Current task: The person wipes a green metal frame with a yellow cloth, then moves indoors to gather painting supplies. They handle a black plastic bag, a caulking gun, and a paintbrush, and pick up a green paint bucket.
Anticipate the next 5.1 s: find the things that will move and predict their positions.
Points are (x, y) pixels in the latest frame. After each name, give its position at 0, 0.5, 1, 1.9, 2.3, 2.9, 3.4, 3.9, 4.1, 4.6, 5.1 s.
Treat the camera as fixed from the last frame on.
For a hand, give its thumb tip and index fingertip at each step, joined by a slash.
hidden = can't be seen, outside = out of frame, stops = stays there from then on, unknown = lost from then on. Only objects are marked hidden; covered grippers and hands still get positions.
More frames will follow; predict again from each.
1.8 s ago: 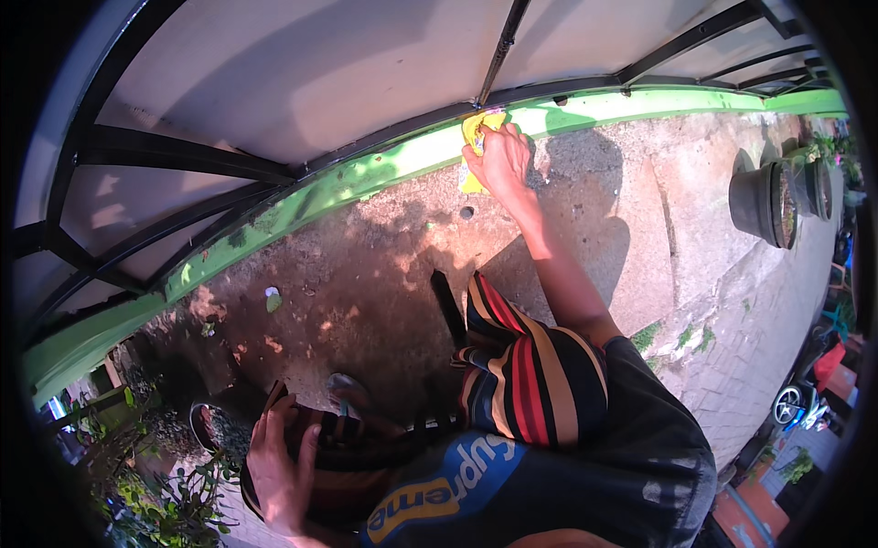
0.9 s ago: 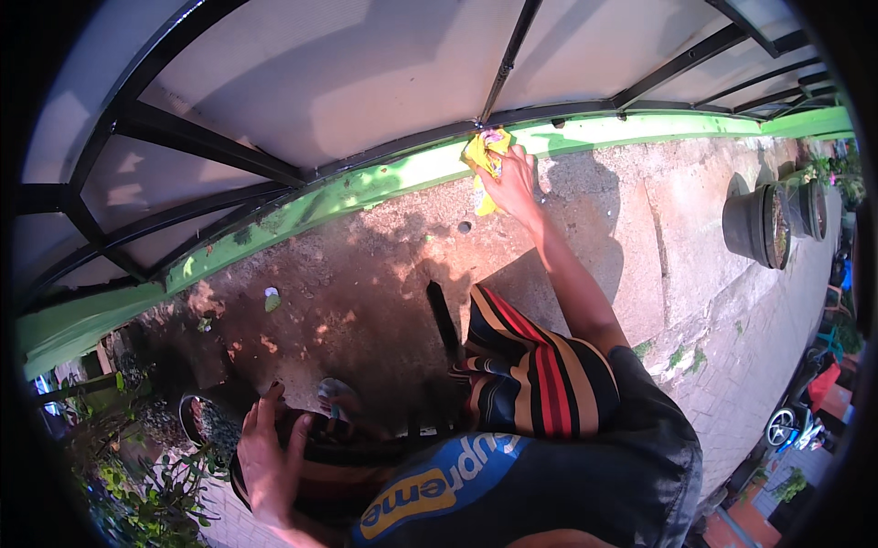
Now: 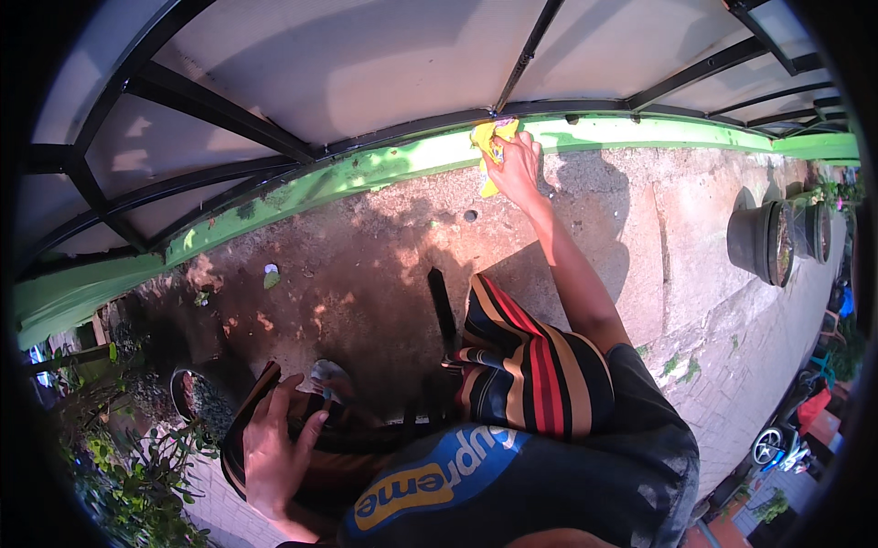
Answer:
yellow patterned cloth: (490, 141) (495, 136) (495, 139) (546, 151) (494, 140) (604, 134) stops
left hand: (318, 417)/(295, 378) (305, 413)/(283, 373) (312, 419)/(282, 380) (309, 427)/(283, 388) (310, 411)/(289, 375) (310, 393)/(300, 364) (317, 387)/(304, 358) (310, 384)/(303, 357) (308, 384)/(301, 356) (313, 388)/(304, 360) (316, 395)/(307, 365)
right hand: (488, 156)/(491, 144) (490, 155)/(491, 139) (494, 157)/(493, 142) (533, 138)/(532, 139) (485, 152)/(492, 140) (597, 133)/(608, 132) (592, 140)/(597, 127) (594, 137)/(600, 124) (596, 144)/(599, 128) (594, 139)/(597, 124) (594, 147)/(595, 130)

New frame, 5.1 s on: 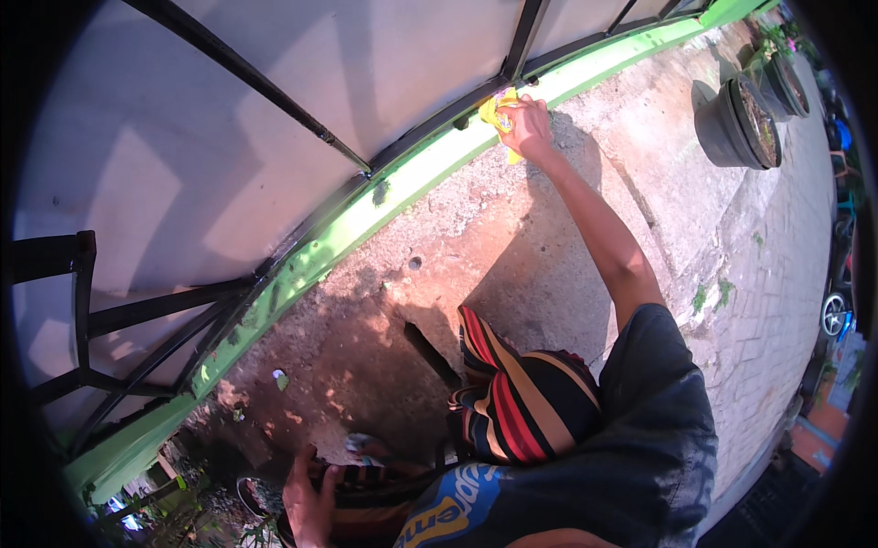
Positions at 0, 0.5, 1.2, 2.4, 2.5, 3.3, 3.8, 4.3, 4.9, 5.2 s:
yellow patterned cloth: (499, 114) (509, 111) (536, 93) (536, 109) (538, 108) (348, 298) (420, 199) (408, 180) (421, 163) (392, 193)
left hand: (330, 473)/(314, 452) (329, 477)/(312, 457) (327, 465)/(309, 445) (336, 479)/(315, 461) (335, 476)/(314, 457) (333, 487)/(306, 463) (333, 494)/(304, 469) (332, 491)/(305, 465) (337, 498)/(308, 471) (335, 490)/(304, 463)
right hand: (503, 130)/(496, 113) (504, 121)/(513, 109) (523, 101)/(531, 91) (492, 144)/(491, 135) (501, 139)/(500, 130) (366, 292)/(369, 289) (410, 185)/(409, 181) (387, 182)/(398, 173) (414, 175)/(406, 162) (405, 197)/(391, 188)

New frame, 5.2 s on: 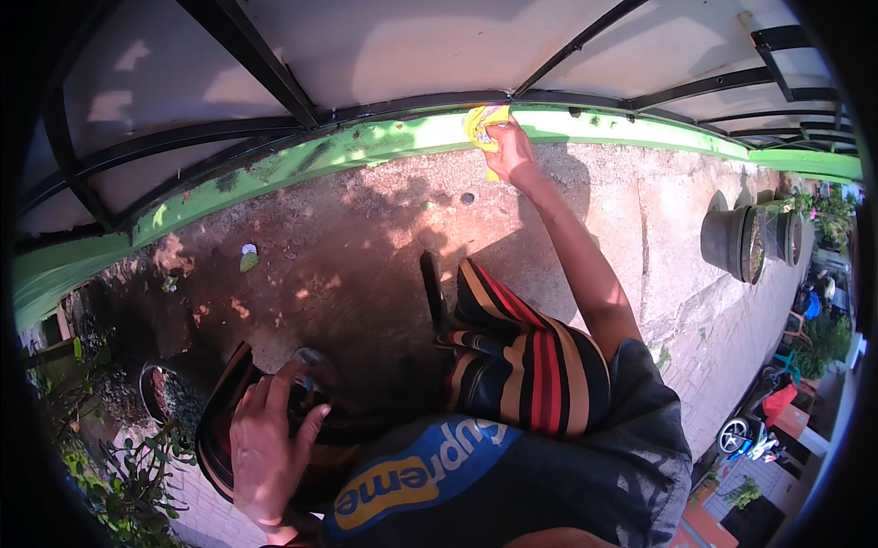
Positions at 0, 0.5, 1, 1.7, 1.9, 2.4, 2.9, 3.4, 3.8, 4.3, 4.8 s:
yellow patterned cloth: (484, 129) (506, 140) (471, 139) (450, 122) (389, 127) (424, 128) (169, 256) (240, 181) (190, 195) (147, 237) (147, 254)
left hand: (327, 414)/(294, 367) (325, 417)/(295, 368) (323, 417)/(295, 371) (326, 463)/(286, 414) (329, 485)/(291, 431) (295, 503)/(264, 448) (286, 504)/(261, 455) (272, 504)/(245, 457) (266, 508)/(238, 460) (252, 493)/(229, 448) (254, 489)/(232, 446)
right hand: (494, 140)/(485, 124) (508, 148)/(508, 127) (485, 155)/(480, 134) (431, 160)/(427, 140) (387, 154)/(391, 140) (414, 159)/(403, 136) (191, 262)/(179, 253) (245, 201)/(241, 180) (197, 225)/(182, 212) (160, 251)/(154, 244) (154, 257)/(155, 249)

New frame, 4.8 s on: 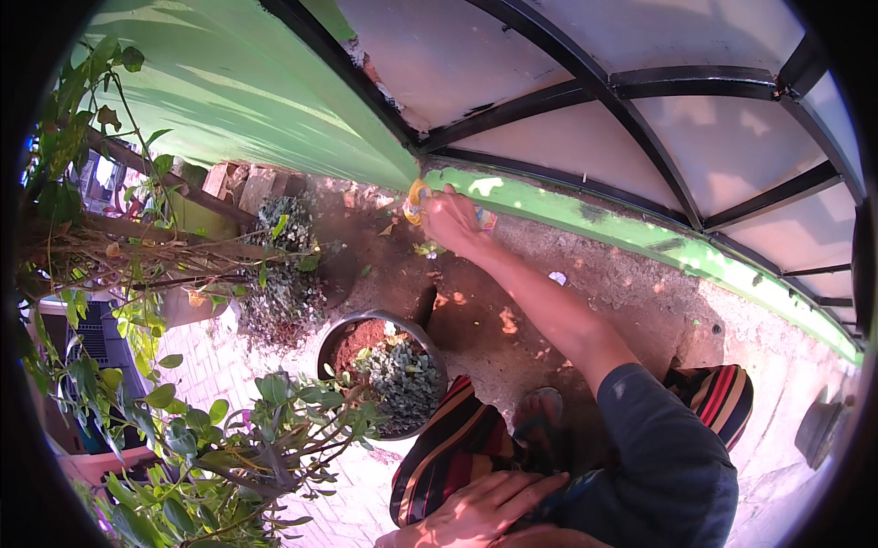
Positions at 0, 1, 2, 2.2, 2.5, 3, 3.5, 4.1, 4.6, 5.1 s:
yellow patterned cloth: (418, 204) (393, 224) (435, 173) (519, 188) (756, 309) (744, 274) (768, 299) (792, 337) (806, 321) (816, 326)
left hand: (549, 516)/(562, 468) (560, 531)/(573, 484) (552, 545)/(573, 499) (559, 540)/(589, 493) (607, 505)/(649, 462) (662, 420)/(662, 385) (809, 439)/(823, 403) unknown
right hand: (427, 214)/(431, 206) (413, 223)/(405, 212) (454, 192)/(448, 179) (537, 218)/(534, 200) (733, 319)/(733, 301) (748, 301)/(748, 283) (776, 319)/(775, 306) (795, 338)/(797, 330) (805, 336)/(807, 328) (813, 343)/(818, 331)

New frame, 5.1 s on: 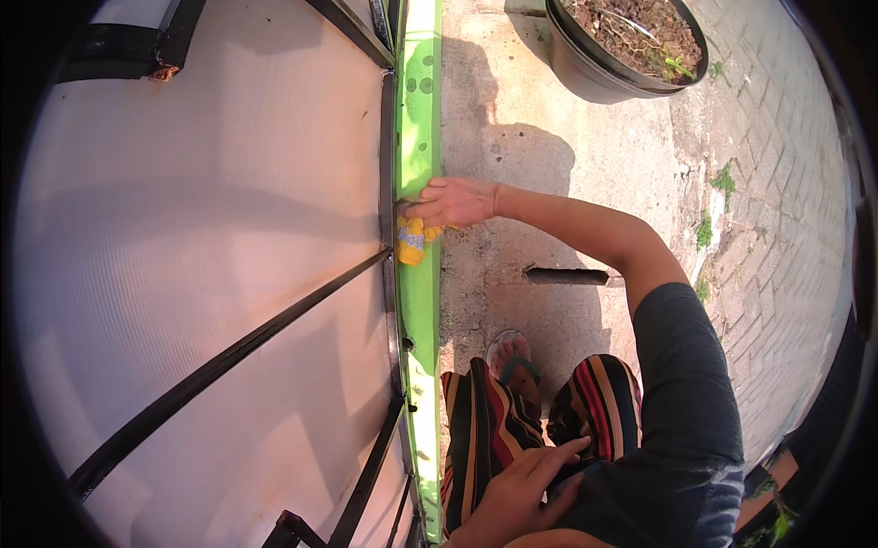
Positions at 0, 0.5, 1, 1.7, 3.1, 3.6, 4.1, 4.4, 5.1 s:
yellow patterned cloth: (413, 237) (409, 64) (401, 91) (437, 81) (423, 104) (419, 103) (419, 105) outside (412, 9)
left hand: (579, 484)/(579, 441) (572, 309)/(561, 272) (566, 313)/(549, 271) (533, 328)/(510, 290) (530, 333)/(507, 294) (530, 331)/(509, 292) (527, 338)/(503, 297) (522, 327)/(503, 285) (533, 300)/(509, 266)
right hand: (442, 213)/(418, 215) (418, 83)/(415, 70) (400, 120)/(410, 116) (429, 80)/(433, 73) (405, 103)/(420, 97) (408, 112)/(421, 109) (411, 111)/(423, 104) outside (414, 12)/(421, 5)

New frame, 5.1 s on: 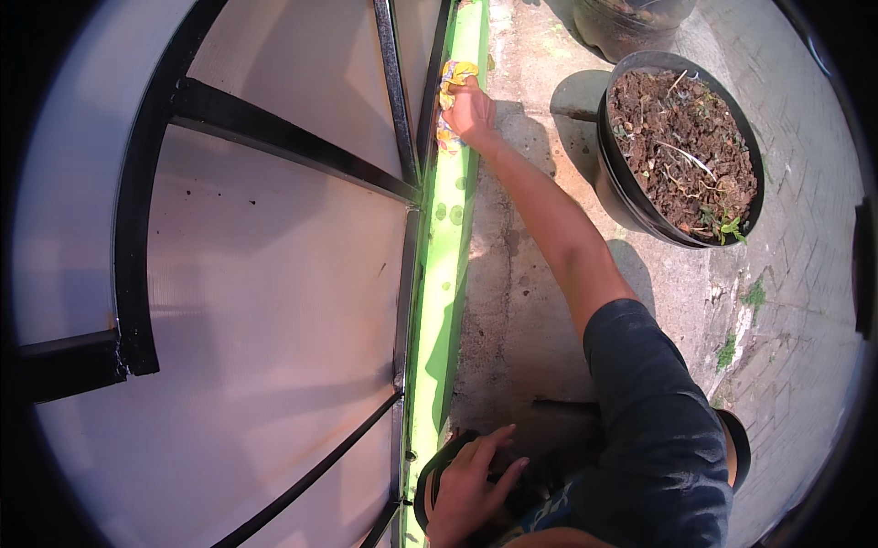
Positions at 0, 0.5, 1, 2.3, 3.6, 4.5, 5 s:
yellow patterned cloth: (453, 99) (460, 126) (460, 57) hidden hidden hidden hidden
left hand: (527, 461)/(512, 426) (675, 518)/(694, 460) (697, 418)/(674, 364) (629, 424)/(622, 419) unknown
right hand: (455, 103)/(463, 94) (455, 146)/(456, 129) (459, 62)/(459, 48) unknown

